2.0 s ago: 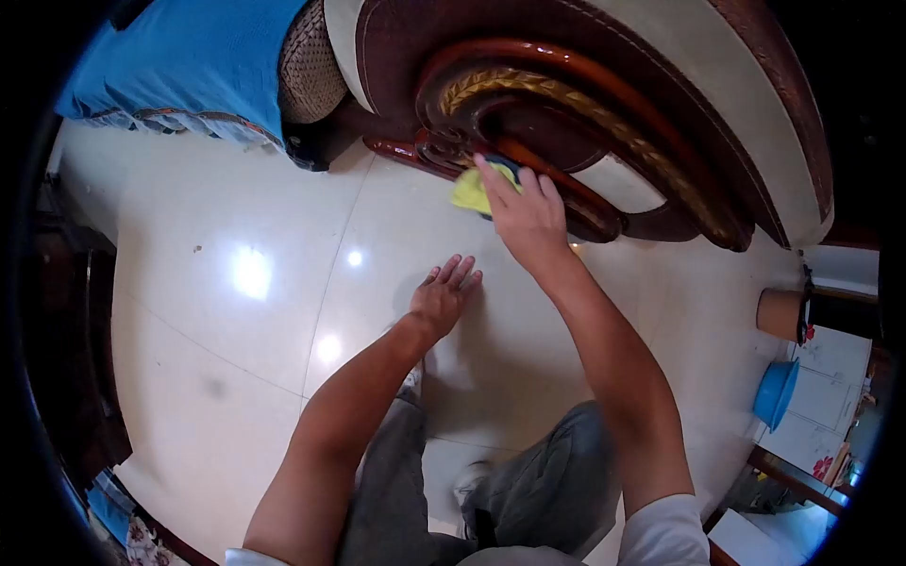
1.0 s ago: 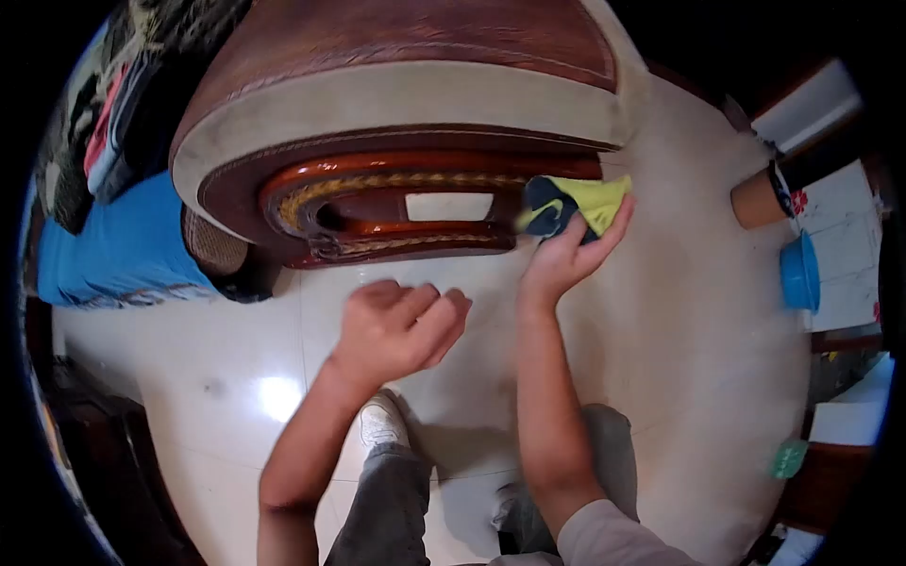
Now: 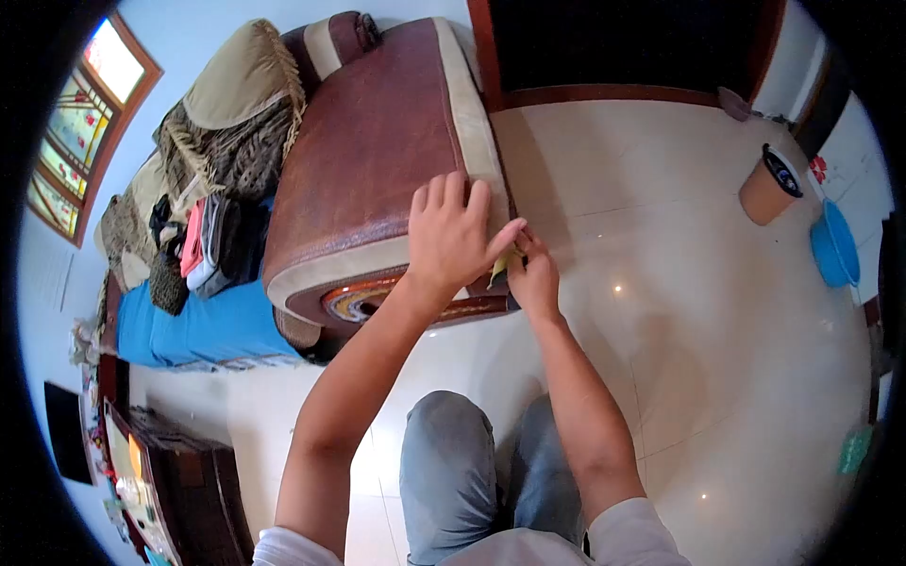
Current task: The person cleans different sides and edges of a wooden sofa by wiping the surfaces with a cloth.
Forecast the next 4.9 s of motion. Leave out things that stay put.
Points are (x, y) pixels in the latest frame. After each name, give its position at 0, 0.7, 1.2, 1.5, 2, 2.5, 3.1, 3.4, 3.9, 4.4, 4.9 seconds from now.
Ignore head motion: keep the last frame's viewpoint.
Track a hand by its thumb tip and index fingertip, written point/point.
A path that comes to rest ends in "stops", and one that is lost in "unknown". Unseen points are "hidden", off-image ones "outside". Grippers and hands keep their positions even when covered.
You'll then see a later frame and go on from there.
yellow and dark gray cloth: (504, 262) (525, 277) (518, 257) (528, 208) (511, 151) (477, 92) (482, 104) (500, 103) (489, 91) (468, 72) (447, 28)
left hand: (514, 228)/(487, 187) (531, 186)/(510, 181) (520, 176)/(518, 181) (523, 151)/(526, 124) (484, 137)/(477, 116) (486, 139)/(477, 115) (488, 136)/(477, 115) (492, 133)/(480, 117) (476, 51)/(461, 49) (460, 26)/(443, 23) (458, 32)/(447, 19)
right hand: (517, 255)/(515, 227) (527, 255)/(526, 248) (524, 240)/(515, 222) (531, 200)/(529, 181) (511, 156)/(509, 129) (473, 99)/(476, 87) (479, 99)/(478, 92) (490, 123)/(494, 88) (484, 108)/(478, 74) (462, 72)/(461, 62) (443, 23)/(443, 20)

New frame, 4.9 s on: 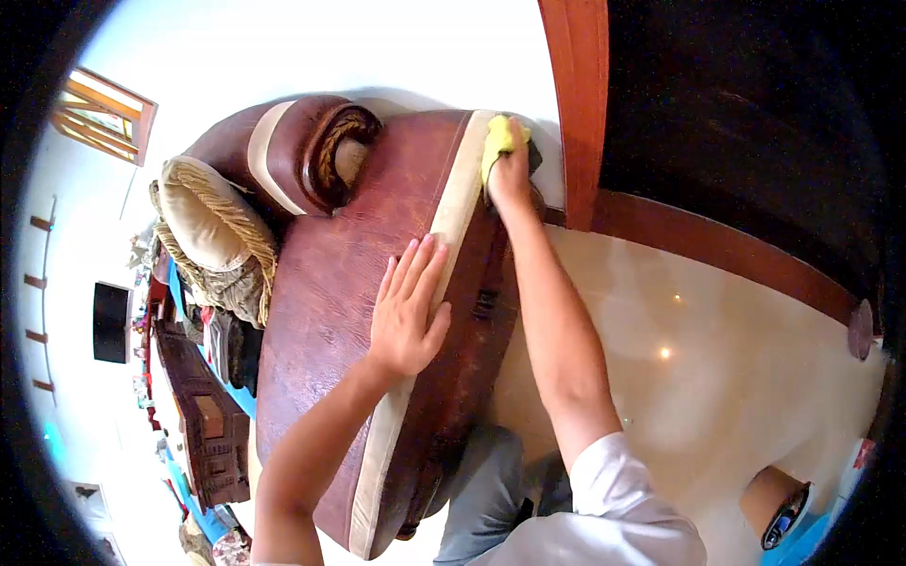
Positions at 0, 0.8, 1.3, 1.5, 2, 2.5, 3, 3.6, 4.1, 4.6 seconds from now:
yellow and dark gray cloth: (504, 146) (512, 181) (475, 330) (440, 426) (402, 511) (406, 507) (462, 497) (411, 534) (424, 520) (417, 534)
left hand: (446, 306)/(441, 245) (442, 300)/(445, 248) (441, 295)/(445, 256) (450, 309)/(445, 271) (400, 489)/(394, 467) (383, 496)/(373, 475) (387, 542)/(366, 528) (381, 541)/(358, 532) (378, 537)/(354, 534) (370, 544)/(341, 532)
right hand: (496, 137)/(505, 114) (495, 185)/(512, 168) (448, 348)/(470, 330) (420, 447)/(437, 432) (373, 520)/(406, 497) (395, 512)/(412, 493) (452, 501)/(473, 479) (408, 542)/(403, 535) (420, 523)/(426, 512) (417, 537)/(412, 532)

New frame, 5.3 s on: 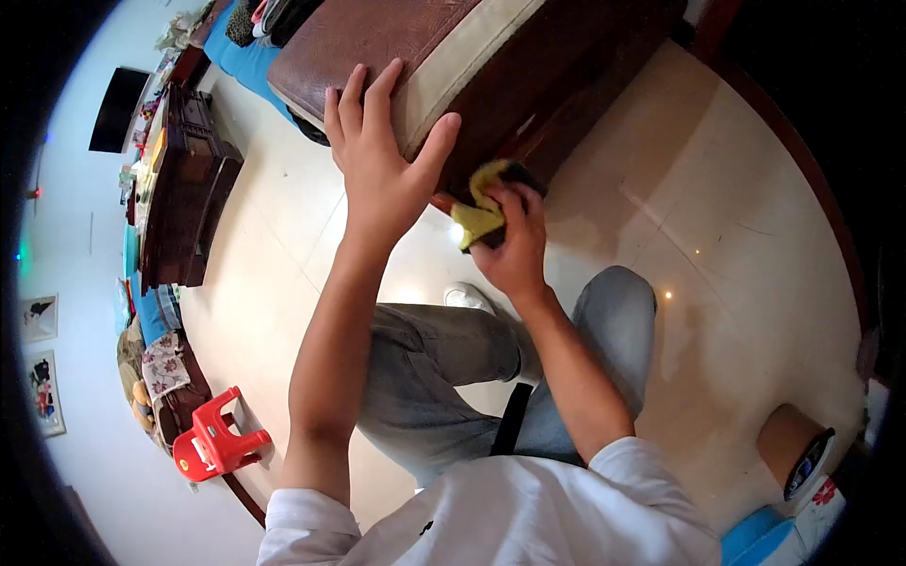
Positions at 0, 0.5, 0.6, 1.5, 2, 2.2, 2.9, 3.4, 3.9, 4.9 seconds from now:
yellow and dark gray cloth: (486, 204) (474, 209) (478, 204) (513, 163) (594, 78) (578, 93) (584, 81) (587, 86) (597, 71) (661, 1)
left hand: (451, 124)/(399, 67) (446, 136)/(408, 73) (445, 134)/(409, 74) (471, 108)/(432, 51) (534, 71)/outside (533, 74)/outside (536, 68)/outside (530, 70)/outside (532, 71)/outside outside
right hand: (475, 229)/(489, 182) (462, 243)/(475, 199) (461, 245)/(474, 198) (484, 188)/(527, 144) (565, 88)/(600, 68) (547, 109)/(584, 81) (579, 72)/(614, 69) (590, 68)/(612, 71) (596, 63)/(621, 70) (646, 9)/outside

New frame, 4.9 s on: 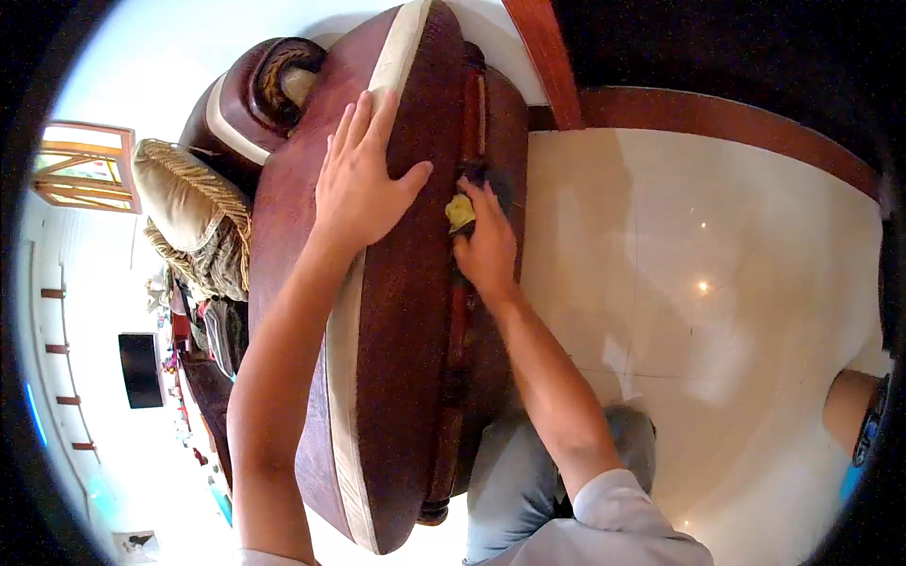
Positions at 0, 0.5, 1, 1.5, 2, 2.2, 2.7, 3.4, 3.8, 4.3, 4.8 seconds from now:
yellow and dark gray cloth: (469, 207) (486, 180) (501, 180) (485, 184) (505, 200) (498, 198) (518, 220) (475, 147) (474, 63) (495, 84) (499, 95)
right hand: (463, 234)/(468, 179) (476, 169)/(500, 146) (489, 175)/(499, 151) (469, 180)/(491, 145) (489, 197)/(496, 156) (479, 201)/(492, 152) (510, 209)/(534, 191) (458, 163)/(473, 122) (465, 62)/(480, 50) (483, 71)/(487, 70) (484, 85)/(488, 71)

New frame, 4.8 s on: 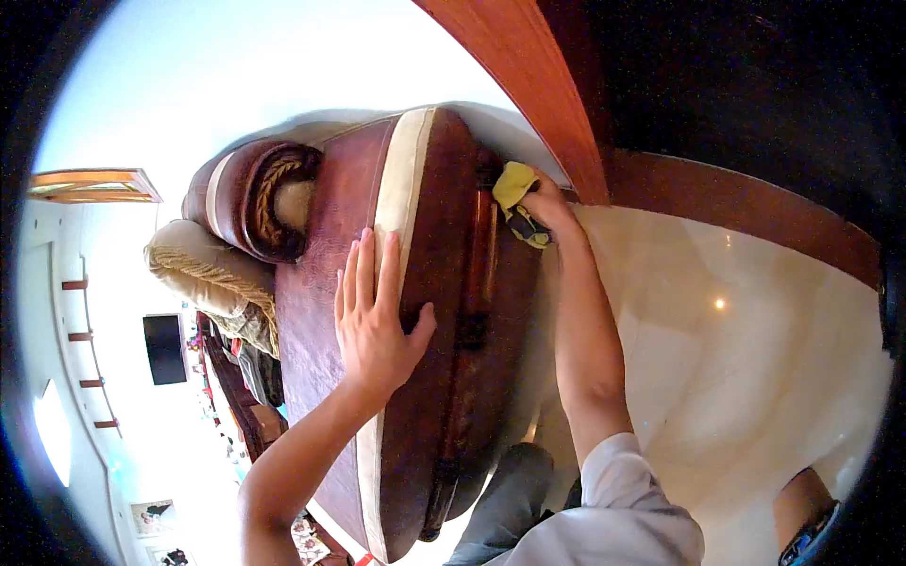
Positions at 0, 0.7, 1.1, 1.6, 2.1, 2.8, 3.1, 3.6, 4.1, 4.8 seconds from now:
yellow and dark gray cloth: (518, 198) (499, 172) (525, 218) (525, 204) (502, 262) (505, 308) (545, 284) (539, 314) (528, 357) (483, 426)
left hand: (420, 306)/(392, 231) (416, 307)/(390, 231) (418, 306)/(393, 234) (420, 304)/(399, 232) (418, 302)/(404, 235) (424, 302)/(414, 236) (426, 302)/(415, 237) (426, 300)/(415, 241) (428, 341)/(416, 303) (438, 503)/(439, 497)
right hand: (502, 189)/(509, 160) (491, 163)/(502, 151) (512, 226)/(539, 194) (510, 214)/(526, 182) (495, 271)/(510, 233) (493, 318)/(515, 286) (537, 276)/(537, 273) (526, 322)/(529, 318) (518, 355)/(518, 351) (477, 435)/(497, 415)

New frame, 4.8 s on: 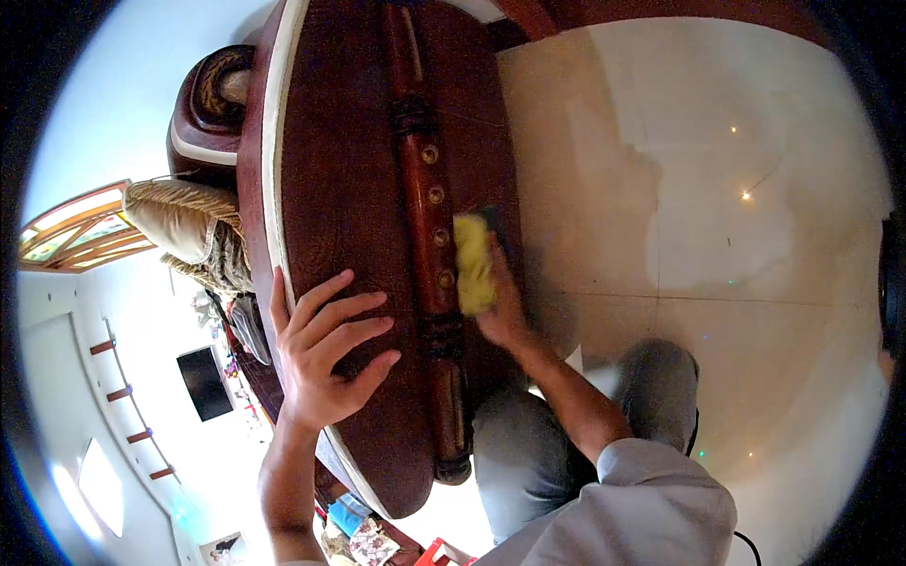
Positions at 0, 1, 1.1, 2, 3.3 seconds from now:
yellow and dark gray cloth: (474, 262) (501, 396) (488, 417) (517, 335) (532, 400)
left hand: (393, 348)/(385, 326) (372, 440)/(357, 416) (408, 478)/(396, 456) (421, 472)/(419, 466) (402, 489)/(394, 480)
right hand: (470, 278)/(489, 241) (484, 410)/(496, 384) (467, 434)/(490, 401) (503, 348)/(513, 331) (529, 382)/(517, 378)

